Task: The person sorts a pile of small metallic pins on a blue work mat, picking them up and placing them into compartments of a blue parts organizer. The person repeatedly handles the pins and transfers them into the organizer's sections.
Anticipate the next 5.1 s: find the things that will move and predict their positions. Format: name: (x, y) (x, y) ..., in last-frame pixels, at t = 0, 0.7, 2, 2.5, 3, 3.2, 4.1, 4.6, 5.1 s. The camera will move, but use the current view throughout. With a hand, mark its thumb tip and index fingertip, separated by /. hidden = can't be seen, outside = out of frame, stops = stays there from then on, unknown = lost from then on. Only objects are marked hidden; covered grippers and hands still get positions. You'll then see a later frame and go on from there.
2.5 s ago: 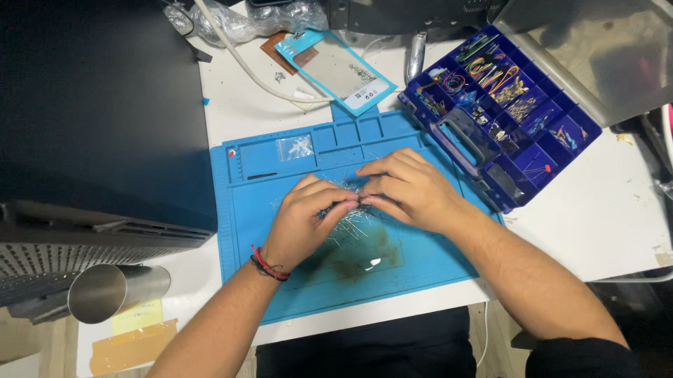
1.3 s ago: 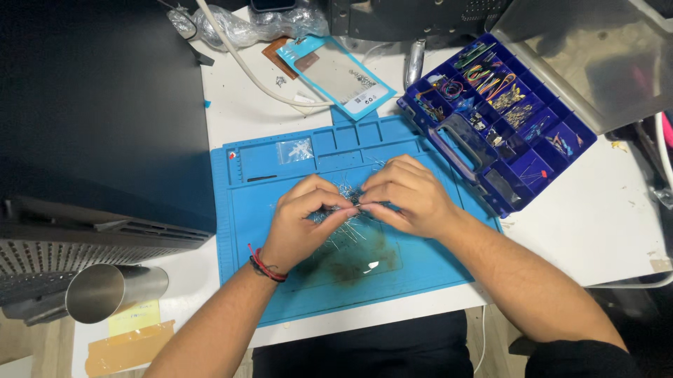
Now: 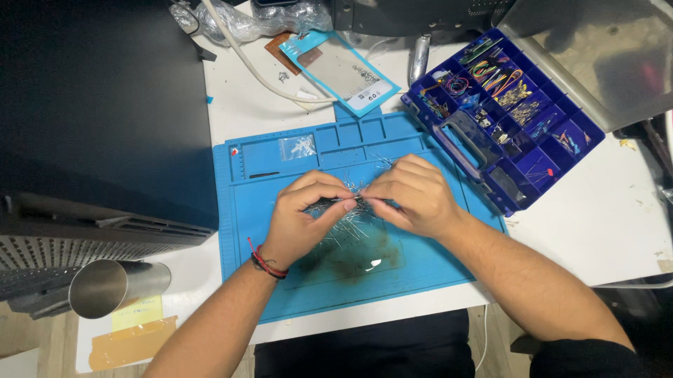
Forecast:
left hand: (353, 202)/(354, 196) (359, 211)/(361, 210) (339, 248)/(332, 226) unknown
right hand: (365, 197)/(364, 197) (363, 212)/(363, 209) (653, 123)/(651, 102) outside (585, 265)/(572, 256) (382, 257)/(372, 227) (347, 219)/(340, 196) (348, 196)/(346, 195) (349, 194)/(344, 186)

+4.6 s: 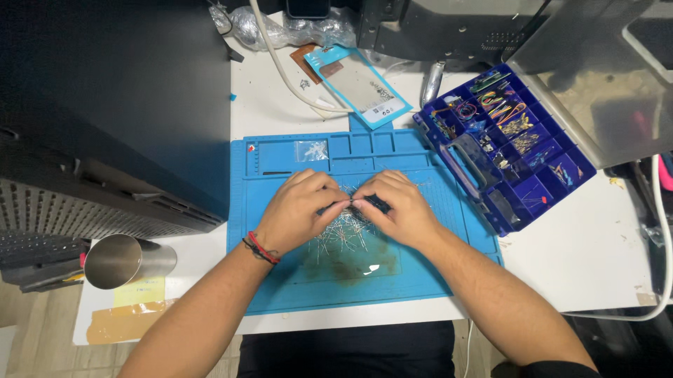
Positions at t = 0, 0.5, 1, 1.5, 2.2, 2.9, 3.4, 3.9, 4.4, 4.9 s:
small bunch of metal pins: (351, 200) (352, 200) (354, 202) (354, 206) (356, 204) (355, 203) (355, 196) (373, 174) (367, 181) (353, 196)
left hand: (343, 204)/(344, 202) (344, 204)/(345, 203) (347, 204)/(350, 200) (348, 210)/(353, 208) (351, 207)/(355, 202) (349, 204)/(351, 200) (343, 202)/(347, 194) (345, 220)/(342, 215) (343, 198)/(345, 196) (346, 195)/(348, 191)
right hand: (356, 201)/(353, 200) (357, 199)/(354, 191) (357, 198)/(353, 194) (357, 201)/(354, 204) (359, 200)/(357, 199) (358, 200)/(356, 200) (362, 195)/(364, 196) (374, 179)/(375, 170) (369, 185)/(368, 181) (358, 200)/(356, 197)

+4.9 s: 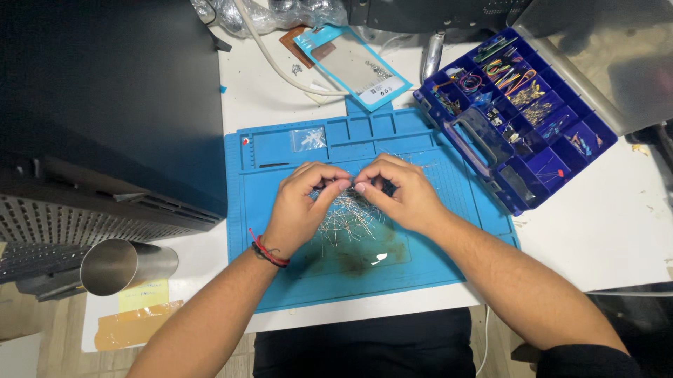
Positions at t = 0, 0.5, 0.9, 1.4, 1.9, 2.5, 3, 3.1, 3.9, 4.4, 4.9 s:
left hand: (345, 183)/(347, 178) (352, 187)/(350, 174) (344, 180)/(346, 175) (342, 178)/(341, 172) (351, 185)/(352, 178) (351, 191)/(354, 187) (356, 197)/(358, 193) (355, 197)/(357, 194) (353, 193)/(356, 188) stops

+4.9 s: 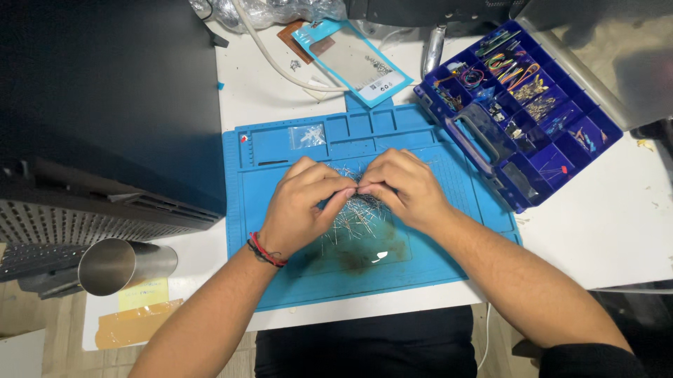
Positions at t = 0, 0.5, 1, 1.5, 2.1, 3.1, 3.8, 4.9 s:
small bunch of metal pins: (357, 188) (359, 188) (354, 190) (355, 183) (356, 184) (357, 185) (356, 183) (379, 159)
left hand: (350, 190)/(356, 187) (346, 189)/(355, 184) (333, 170)/(335, 167) (342, 177)/(346, 174) (350, 189)/(354, 182) (350, 187)/(356, 182) (350, 190)/(357, 186) (345, 201)/(342, 197)
right hand: (358, 187)/(359, 186) (362, 183)/(359, 184) (359, 200)/(360, 188) (360, 183)/(361, 182) (361, 188)/(368, 163) (358, 183)/(358, 179) (358, 185)/(359, 182) (379, 162)/(382, 149)

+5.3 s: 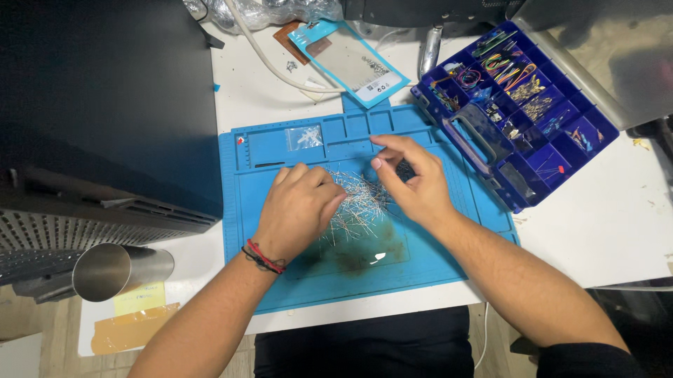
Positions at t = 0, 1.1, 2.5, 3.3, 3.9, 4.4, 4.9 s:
small bunch of metal pins: (375, 158) (348, 190) stops
left hand: (342, 196)/(338, 197) (336, 178)/(339, 175) (347, 186)/(347, 175) (343, 186)/(335, 162) (348, 184)/(348, 175) stops
right hand: (375, 161)/(373, 143) (352, 195)/(350, 160) (356, 197)/(353, 165) (356, 192)/(357, 167) stops

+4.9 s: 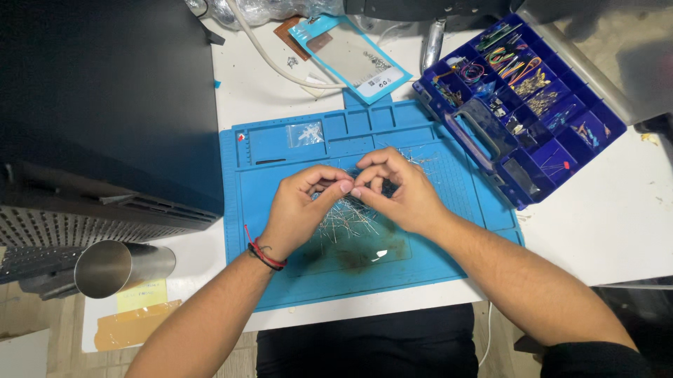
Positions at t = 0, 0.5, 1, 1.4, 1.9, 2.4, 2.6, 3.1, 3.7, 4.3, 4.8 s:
small bunch of metal pins: (352, 187) (356, 182) (355, 182) (354, 182) (355, 182) (354, 181) (354, 182) (354, 181) (436, 124) (547, 71) hidden
left hand: (350, 183)/(350, 175) (350, 185)/(356, 177) (348, 187)/(356, 181) (348, 189)/(358, 182) (348, 189)/(358, 180) (348, 188)/(358, 182) (347, 188)/(357, 182) (349, 190)/(359, 183) (357, 194)/(356, 179) (361, 196)/(359, 185) (357, 192)/(356, 180)
right hand: (359, 193)/(360, 166) (357, 184)/(356, 166) (358, 185)/(356, 178) (359, 186)/(356, 179) (359, 183)/(358, 178) (358, 182)/(355, 175) (358, 182)/(356, 177) (357, 184)/(358, 179) (440, 124)/(454, 100) (552, 72)/(555, 64) (590, 60)/(597, 45)

